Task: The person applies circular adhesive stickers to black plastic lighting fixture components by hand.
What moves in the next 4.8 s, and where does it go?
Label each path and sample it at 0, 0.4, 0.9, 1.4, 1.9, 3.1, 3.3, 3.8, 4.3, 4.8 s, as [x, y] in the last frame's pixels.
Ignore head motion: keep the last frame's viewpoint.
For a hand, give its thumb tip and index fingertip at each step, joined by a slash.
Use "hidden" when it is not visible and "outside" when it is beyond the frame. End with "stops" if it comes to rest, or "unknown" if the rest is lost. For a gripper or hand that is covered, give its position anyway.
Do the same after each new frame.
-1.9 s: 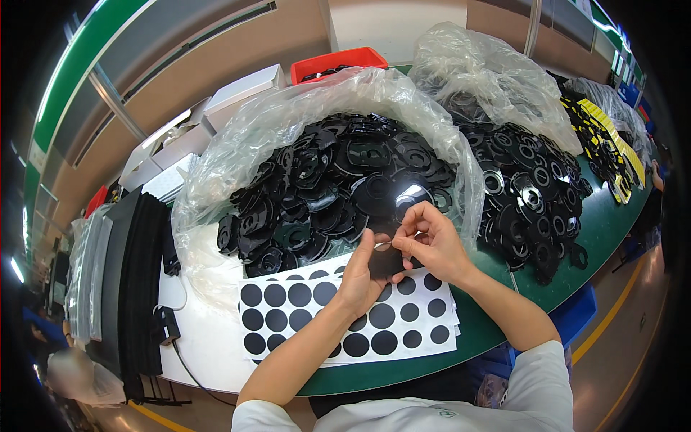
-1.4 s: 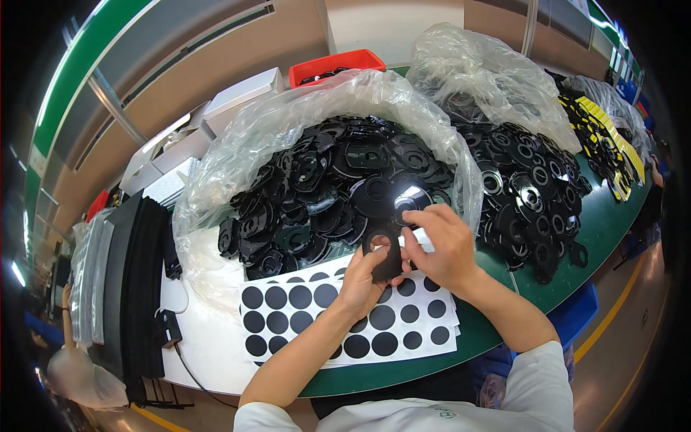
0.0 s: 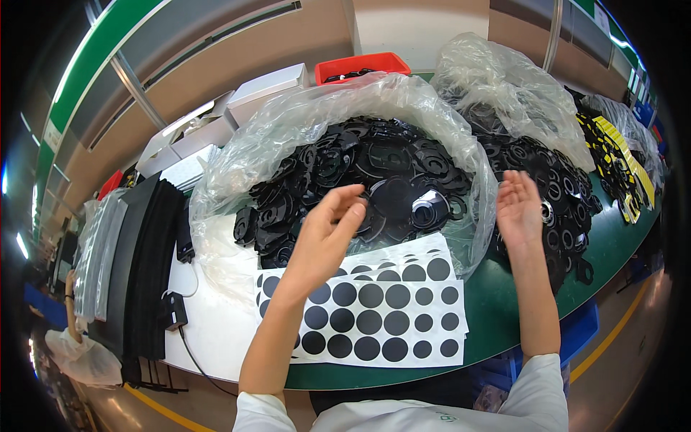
black plastic plate with round hole: hidden hidden [376, 219] [375, 250] [385, 259] stops
left hand: [360, 207]/[362, 189] [356, 189]/[337, 192] [357, 207]/[369, 213] [345, 234]/[379, 236] [356, 235]/[395, 245] [384, 253]/[391, 249] [384, 253]/[391, 249] [379, 249]/[389, 247] [384, 250]/[386, 250] [390, 251]/[394, 251]
right hand: [520, 171]/[513, 169] [397, 308]/[410, 286] [404, 301]/[411, 279] [410, 326]/[409, 319] [401, 245]/[412, 241] [399, 251]/[410, 247] [399, 251]/[409, 247] [399, 251]/[409, 245] [398, 250]/[404, 242] [408, 253]/[406, 244]

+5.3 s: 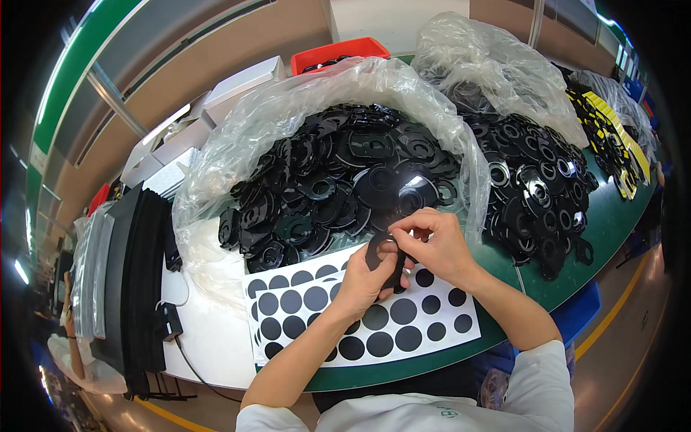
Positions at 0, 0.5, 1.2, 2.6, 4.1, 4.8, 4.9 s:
white sheet of black circular stickers: [367, 318] [367, 318] [367, 318] [339, 290] [352, 289] stops
left hand: [396, 254]/[401, 249] [343, 230]/[408, 254] [338, 226]/[402, 253] [270, 237]/[262, 231] [344, 233]/[378, 244] [346, 234]/[389, 243] [345, 234]/[389, 243]
right hand: [398, 233]/[396, 230] [392, 240]/[407, 239] [399, 256]/[407, 242] [387, 305]/[377, 289] [410, 259]/[415, 249] [392, 242]/[403, 234] [391, 242]/[402, 235]

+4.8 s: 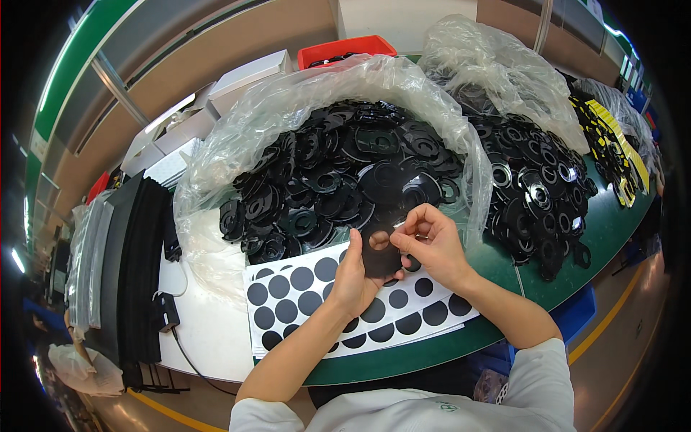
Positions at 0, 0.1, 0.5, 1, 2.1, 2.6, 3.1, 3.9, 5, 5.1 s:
black plastic plate with round hole: [381, 253] [380, 253] [380, 253] [379, 252] [394, 261] [397, 243] hidden hidden hidden hidden
white sheet of black circular stickers: [354, 282] [354, 282] [354, 282] [354, 282] [354, 282] [354, 282] [354, 282] [359, 295] [365, 297] [365, 297]
left hand: [349, 228]/[392, 238] [349, 227]/[392, 238] [348, 228]/[390, 238] [376, 241]/[390, 240] [356, 234]/[403, 232] [360, 222]/[403, 224] [305, 236]/[298, 223] [304, 222]/[298, 214] [339, 223]/[387, 218] [345, 224]/[394, 228]
right hand: [395, 237]/[406, 230] [394, 237]/[405, 230] [394, 238]/[404, 232] [395, 243]/[402, 236] [397, 242]/[417, 240] [420, 215]/[421, 217] [395, 262]/[392, 248] [399, 297]/[401, 275] [422, 232]/[418, 233] [408, 226]/[403, 229]

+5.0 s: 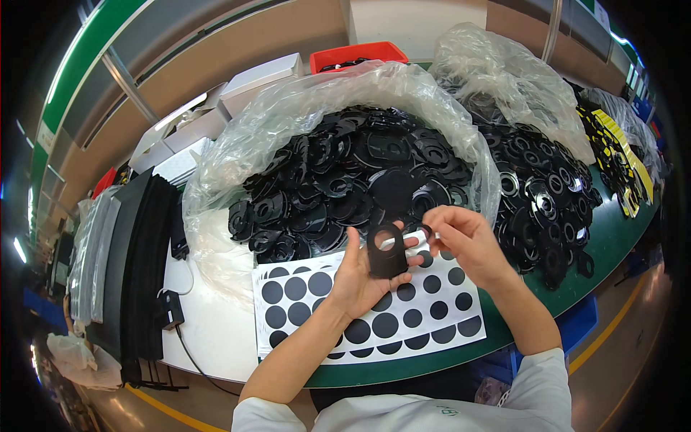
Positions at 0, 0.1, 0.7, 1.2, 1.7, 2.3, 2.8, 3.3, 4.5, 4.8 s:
black plastic plate with round hole: [387, 252] [388, 254] [390, 256] [389, 257] [388, 257] [396, 260] [404, 268] [415, 248] hidden hidden
black plastic plate with round hole: hidden hidden hidden hidden hidden hidden hidden hidden [347, 241] [369, 246]
left hand: [350, 228]/[397, 224] [355, 229]/[404, 233] [359, 229]/[407, 243] [358, 230]/[405, 242] [389, 245]/[402, 246] [402, 257]/[409, 250] [359, 234]/[421, 263] [363, 221]/[418, 238] [327, 218]/[323, 248] [347, 221]/[373, 234]
right hand: [433, 238]/[429, 239] [418, 233]/[413, 235] [404, 237]/[401, 241] [403, 239]/[400, 240] [400, 244]/[399, 246] [410, 239]/[408, 237] [407, 259]/[430, 247] [443, 213]/[442, 216] [397, 312]/[391, 293] [400, 314]/[394, 297]

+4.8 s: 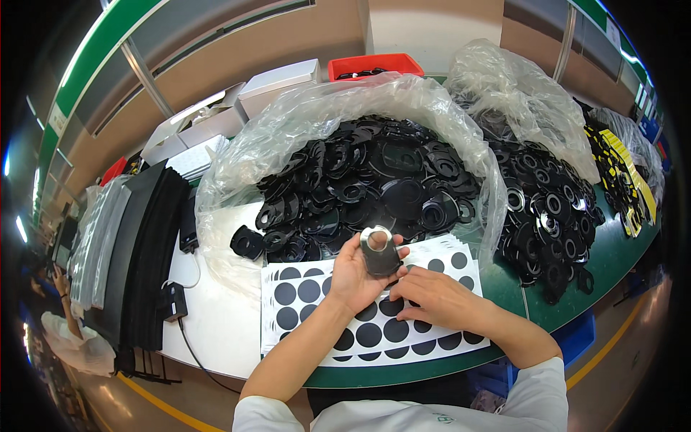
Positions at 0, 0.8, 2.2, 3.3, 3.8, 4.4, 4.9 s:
black plastic plate with round hole: [379, 252] [395, 267] [398, 264] [403, 268] [407, 271] [427, 240] hidden
left hand: [358, 227]/[383, 240] [370, 232]/[413, 253] [393, 248]/[412, 254] [407, 268]/[418, 262] [367, 236]/[424, 270] [385, 228]/[423, 234] [266, 248]/[254, 238]
right hand: [404, 319]/[400, 301] [415, 254]/[423, 243] [412, 250]/[423, 246] [419, 251]/[413, 247] [411, 264]/[429, 253] [452, 213]/[453, 219] [426, 263]/[424, 254]

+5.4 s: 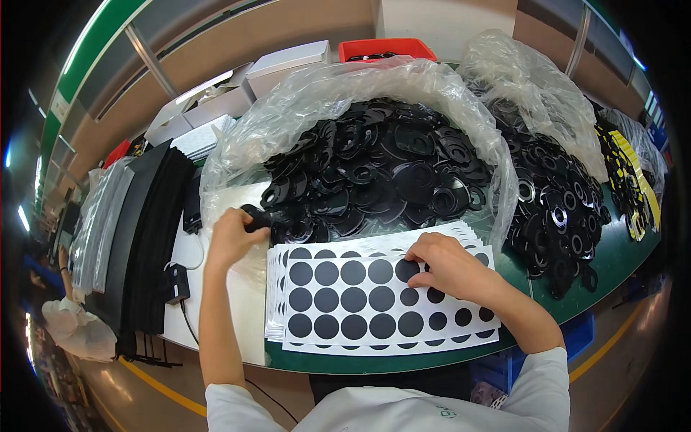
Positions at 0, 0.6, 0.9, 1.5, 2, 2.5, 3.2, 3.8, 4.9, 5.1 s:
black plastic plate with round hole: [255, 218] [386, 225] [385, 227] [394, 236] [398, 239] [397, 240] [397, 239] [398, 240] [408, 250] [411, 252]
left hand: [263, 230]/[244, 221] [360, 200]/[384, 211] [360, 209]/[390, 216] [368, 213]/[406, 219] [370, 216]/[406, 227] [370, 215]/[405, 228] [369, 215]/[405, 227] [392, 221]/[406, 228] [400, 228]/[423, 240] [367, 217]/[426, 247]
right hand: [414, 283]/[413, 261] [416, 284]/[417, 264] [420, 289]/[420, 265] [429, 259]/[431, 244] [415, 225]/[424, 220] [414, 225]/[425, 220] [415, 224]/[429, 219] [414, 226]/[428, 222] [421, 225]/[420, 222] [413, 236]/[432, 228]

